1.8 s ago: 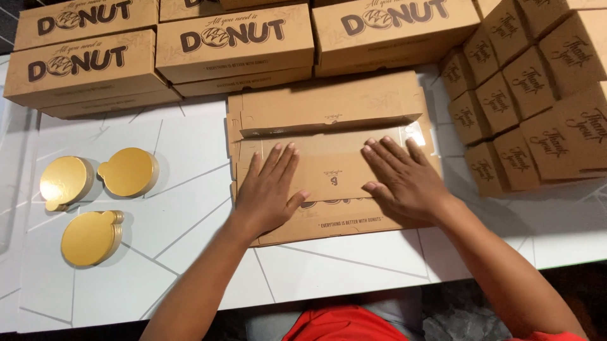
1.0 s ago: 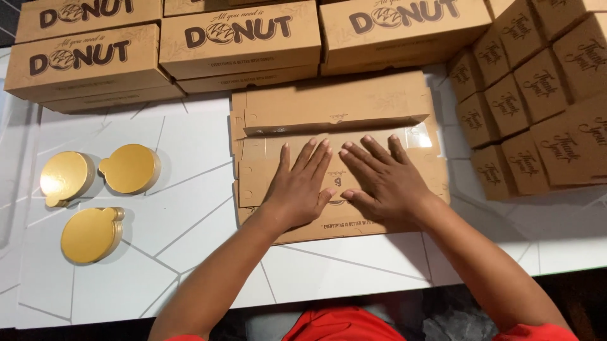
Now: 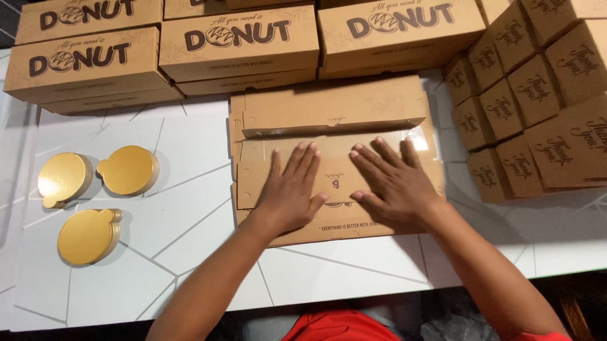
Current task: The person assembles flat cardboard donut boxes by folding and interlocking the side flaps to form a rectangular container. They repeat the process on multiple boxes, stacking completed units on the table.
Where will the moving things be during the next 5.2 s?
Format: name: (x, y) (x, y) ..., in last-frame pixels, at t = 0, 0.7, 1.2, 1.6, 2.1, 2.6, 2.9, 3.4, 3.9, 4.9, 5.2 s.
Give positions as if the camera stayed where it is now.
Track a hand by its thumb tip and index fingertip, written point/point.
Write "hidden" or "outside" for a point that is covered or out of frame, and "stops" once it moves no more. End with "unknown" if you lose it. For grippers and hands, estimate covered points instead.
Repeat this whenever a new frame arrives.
flat brown cardboard donut box: (335, 164) (334, 159) (334, 157) (336, 158) (337, 161) (340, 200) (338, 193) stops
left hand: (324, 195)/(314, 155) (303, 177)/(297, 111) (325, 173)/(317, 138) (290, 143)/(288, 136) (285, 142)/(284, 135) (309, 214)/(316, 181) (324, 211)/(320, 177) (314, 201)/(304, 166) (304, 204)/(293, 168) (248, 180)/(247, 152) (241, 170)/(244, 153)
right hand: (356, 193)/(355, 153) (369, 186)/(373, 144) (334, 179)/(335, 138) (362, 197)/(368, 146) (375, 191)/(378, 176) (358, 242)/(361, 229) (342, 204)/(340, 174) (355, 199)/(354, 165) (371, 200)/(373, 160) (435, 150)/(444, 116) (434, 137)/(440, 110)

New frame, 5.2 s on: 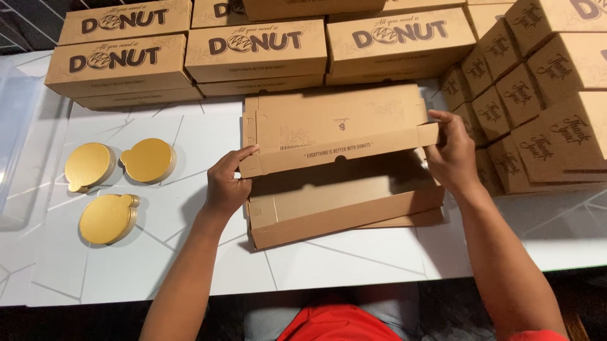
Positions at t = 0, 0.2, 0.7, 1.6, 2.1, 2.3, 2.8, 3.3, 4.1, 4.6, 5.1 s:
flat brown cardboard donut box: (343, 187) (336, 190) (332, 183) (334, 179) (333, 180) (335, 179) (336, 180) (335, 179) (336, 181) (335, 178) (333, 174)
left hand: (253, 164)/(257, 147) (242, 154)/(242, 136) (317, 174)/(326, 162) (377, 151)/(374, 131) (377, 151)/(369, 135) (377, 146)/(370, 129) (376, 144)/(373, 132) (379, 148)/(367, 139) (377, 151)/(365, 142) (379, 164)/(368, 140) (382, 162)/(372, 130)
right hand: (430, 140)/(435, 115) (421, 146)/(417, 127) (399, 135)/(403, 135) (398, 148)/(387, 127) (397, 154)/(388, 133) (393, 140)/(383, 121) (401, 154)/(420, 122) (389, 152)/(387, 135) (391, 158)/(383, 138) (391, 158)/(385, 135) (402, 172)/(410, 158)

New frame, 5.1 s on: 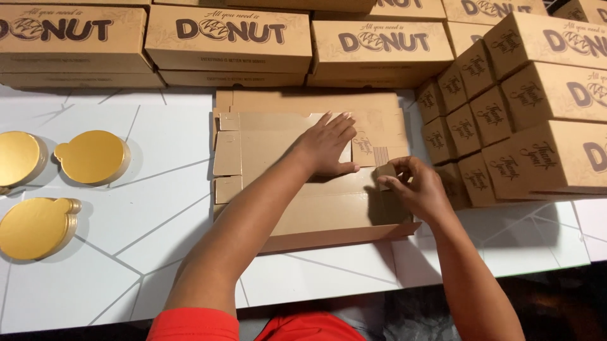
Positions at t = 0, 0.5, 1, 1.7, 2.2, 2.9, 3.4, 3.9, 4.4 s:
flat brown cardboard donut box: (311, 179) (310, 179) (311, 179) (307, 177) (303, 178) (303, 174) (305, 172) (298, 165) (298, 166)
left hand: (361, 170)/(351, 136) (365, 178)/(352, 146) (365, 178)/(352, 143) (355, 161)/(352, 132) (356, 168)/(359, 148) (360, 184)/(360, 164) (361, 184)/(358, 160) (361, 168)/(359, 146) (369, 196)/(366, 152)
right hand: (381, 182)/(388, 168) (375, 185)/(366, 176) (372, 189)/(370, 176) (379, 231)/(407, 198) (378, 216)/(368, 198) (371, 213)/(368, 184) (370, 212)/(368, 180) (387, 221)/(408, 202) (375, 230)/(374, 214)

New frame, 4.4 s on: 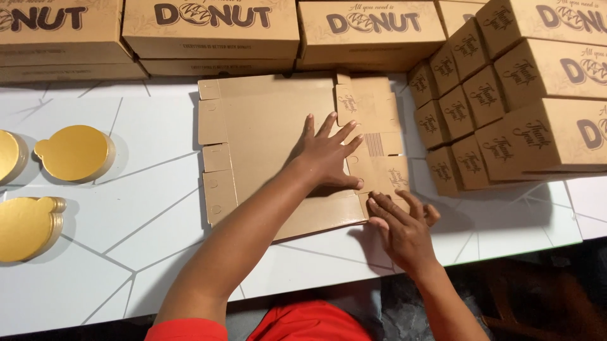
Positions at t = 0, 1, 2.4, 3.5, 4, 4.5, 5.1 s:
flat brown cardboard donut box: (290, 156) (292, 158) (299, 182) stops
left hand: (363, 185)/(360, 140) (361, 187)/(359, 139) (217, 117)/(218, 110) (222, 123)/(238, 110) (229, 123)/(244, 109) (195, 143)/(212, 120) (234, 135)/(241, 123)
right hand: (371, 218)/(369, 202) (370, 205)/(365, 182) (265, 138)/(263, 115) (262, 139)/(254, 114) stops

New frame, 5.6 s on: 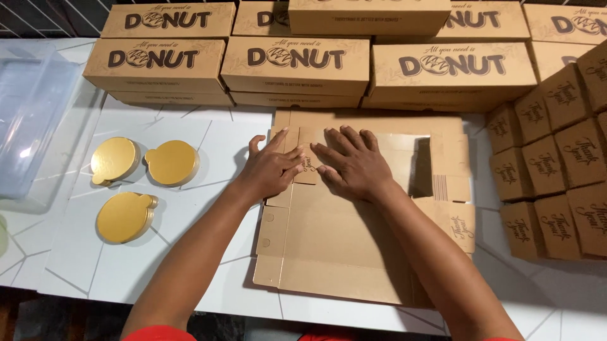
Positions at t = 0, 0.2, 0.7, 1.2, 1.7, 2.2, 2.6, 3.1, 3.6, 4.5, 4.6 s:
left hand: (302, 165)/(304, 159) (300, 155)/(301, 148) (301, 158)/(302, 150) (304, 162)/(305, 154) (261, 200)/(272, 179) (294, 199)/(296, 192) (301, 201)/(299, 195) (300, 190)/(298, 185) (289, 216)/(290, 209) (296, 226)/(297, 207) (300, 226)/(297, 208)
right hand: (320, 169)/(315, 146) (320, 169)/(316, 147) (321, 170)/(316, 147) (319, 169)/(315, 146) (320, 169)/(315, 146) (319, 169)/(315, 146) (312, 182)/(316, 147) (310, 184)/(316, 148) (310, 192)/(317, 149) stops

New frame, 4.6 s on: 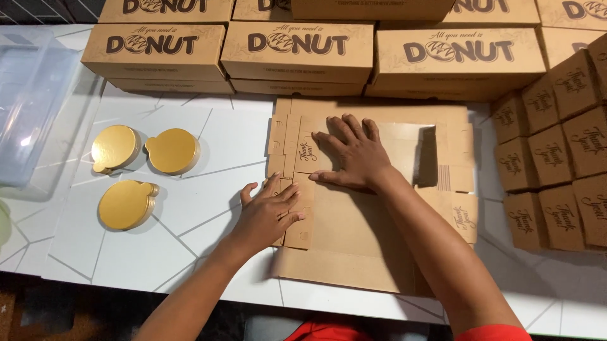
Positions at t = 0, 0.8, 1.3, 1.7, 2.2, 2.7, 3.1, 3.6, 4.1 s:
left hand: (302, 215)/(299, 197) (300, 232)/(296, 219) (299, 219)/(296, 207) (294, 231)/(296, 218) (298, 259)/(299, 229) (296, 266)/(300, 238) (308, 263)/(299, 216) (314, 275)/(307, 228) (312, 262)/(308, 222)
right hand: (312, 179)/(318, 137) (304, 198)/(317, 136) (304, 198)/(316, 136) (304, 199)/(316, 136) (308, 198)/(318, 134) (308, 198)/(318, 134) (306, 198)/(317, 136) (305, 199)/(317, 136) (310, 196)/(317, 137)

